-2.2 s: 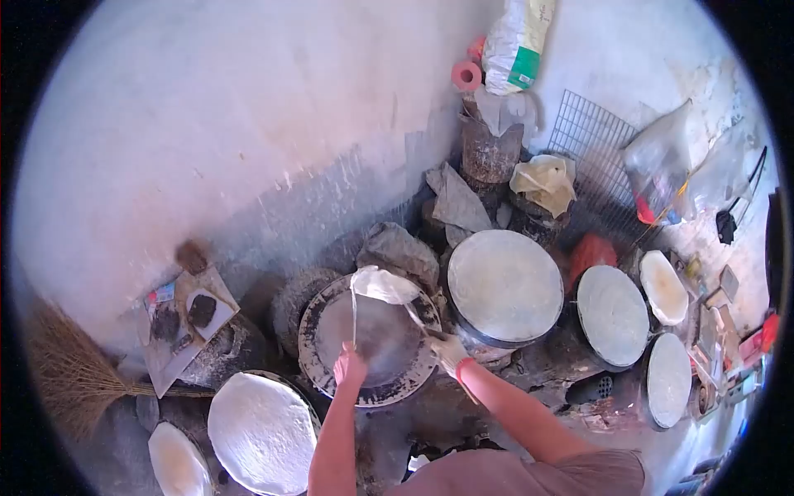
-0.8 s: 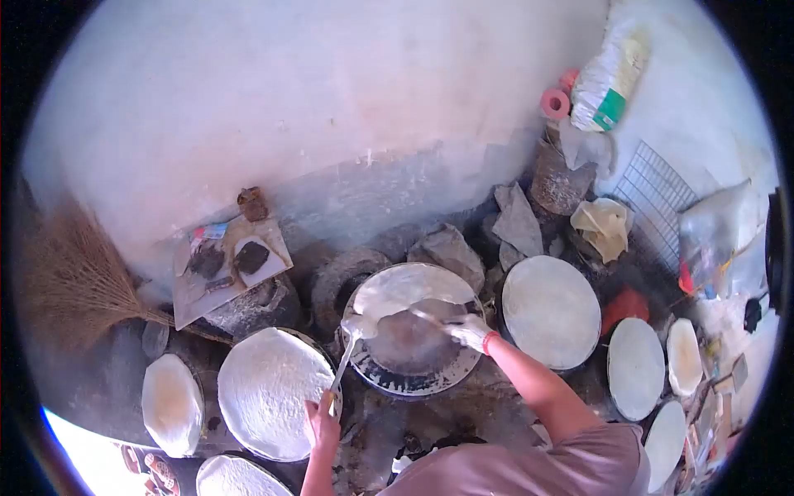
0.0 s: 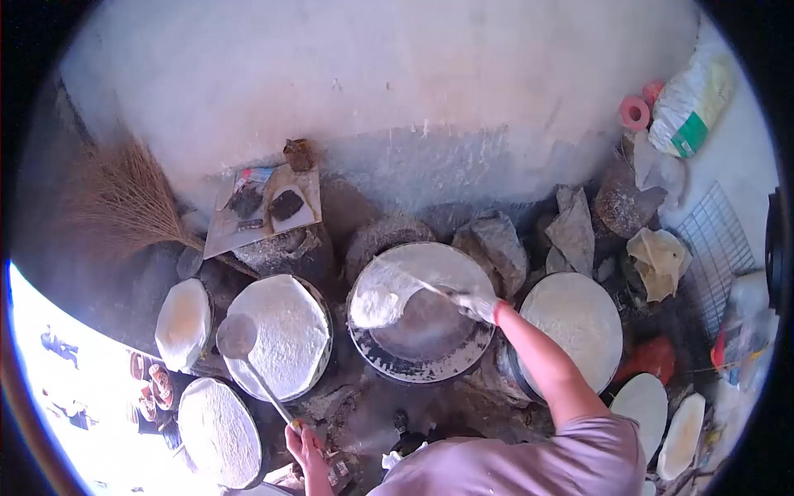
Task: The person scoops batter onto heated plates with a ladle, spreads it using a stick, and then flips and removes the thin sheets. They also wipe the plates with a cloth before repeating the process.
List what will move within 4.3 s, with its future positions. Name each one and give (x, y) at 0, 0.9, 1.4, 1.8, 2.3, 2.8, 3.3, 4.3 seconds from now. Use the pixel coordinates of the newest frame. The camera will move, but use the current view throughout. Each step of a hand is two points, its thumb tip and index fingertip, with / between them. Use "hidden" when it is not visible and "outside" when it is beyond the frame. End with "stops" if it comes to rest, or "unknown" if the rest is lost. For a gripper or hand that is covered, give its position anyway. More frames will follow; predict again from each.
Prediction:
long-handled metal ladle: (252, 367) (283, 454) (277, 458) (255, 475) (254, 480) (292, 481) (373, 473) (348, 472)
flat wooden spreading stick: (434, 289) (460, 287) (445, 367) (365, 420) (411, 406) (432, 415) (488, 368) (467, 364)
left hand: (305, 427)/(304, 425) (338, 485)/(338, 484) outside outside outside outside outside outside
right hand: (450, 305)/(450, 308) (471, 293)/(470, 296) (469, 372)/(467, 371) (370, 428)/(368, 428) (407, 403)/(404, 409) (437, 416)/(438, 422) (497, 380)/(492, 381) (472, 361)/(465, 357)

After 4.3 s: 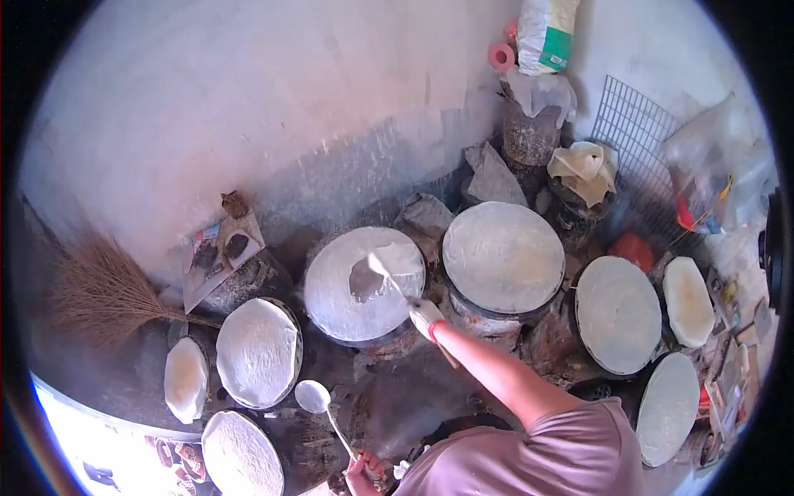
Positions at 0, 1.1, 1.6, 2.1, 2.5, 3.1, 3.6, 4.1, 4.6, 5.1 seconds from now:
long-handled metal ladle: (329, 417) (356, 391) (345, 355) (334, 322) (345, 365) outside outside outside outside outside
flat wooden spreading stick: (411, 306) (410, 262) (408, 301) (428, 318) (401, 320) (319, 387) (214, 407) (204, 409) (204, 423) (230, 420)
thin round bumpy batter sheet: (242, 456) (242, 456) (242, 456) (242, 456) (242, 456) (242, 456) (242, 456) (241, 465) (233, 470) (230, 459)
left hand: (362, 454)/(367, 458) (383, 432)/(387, 437) (370, 389)/(371, 398) (353, 361)/(359, 364) (356, 395)/(362, 397) outside outside outside outside outside
right hand: (413, 301)/(407, 301) (409, 270)/(414, 271) (425, 300)/(424, 302) (423, 317)/(423, 321) (414, 321)/(415, 327) (332, 405)/(335, 404) (228, 418)/(233, 411) (216, 424)/(223, 419) (214, 441)/(219, 436) (231, 431)/(239, 428)

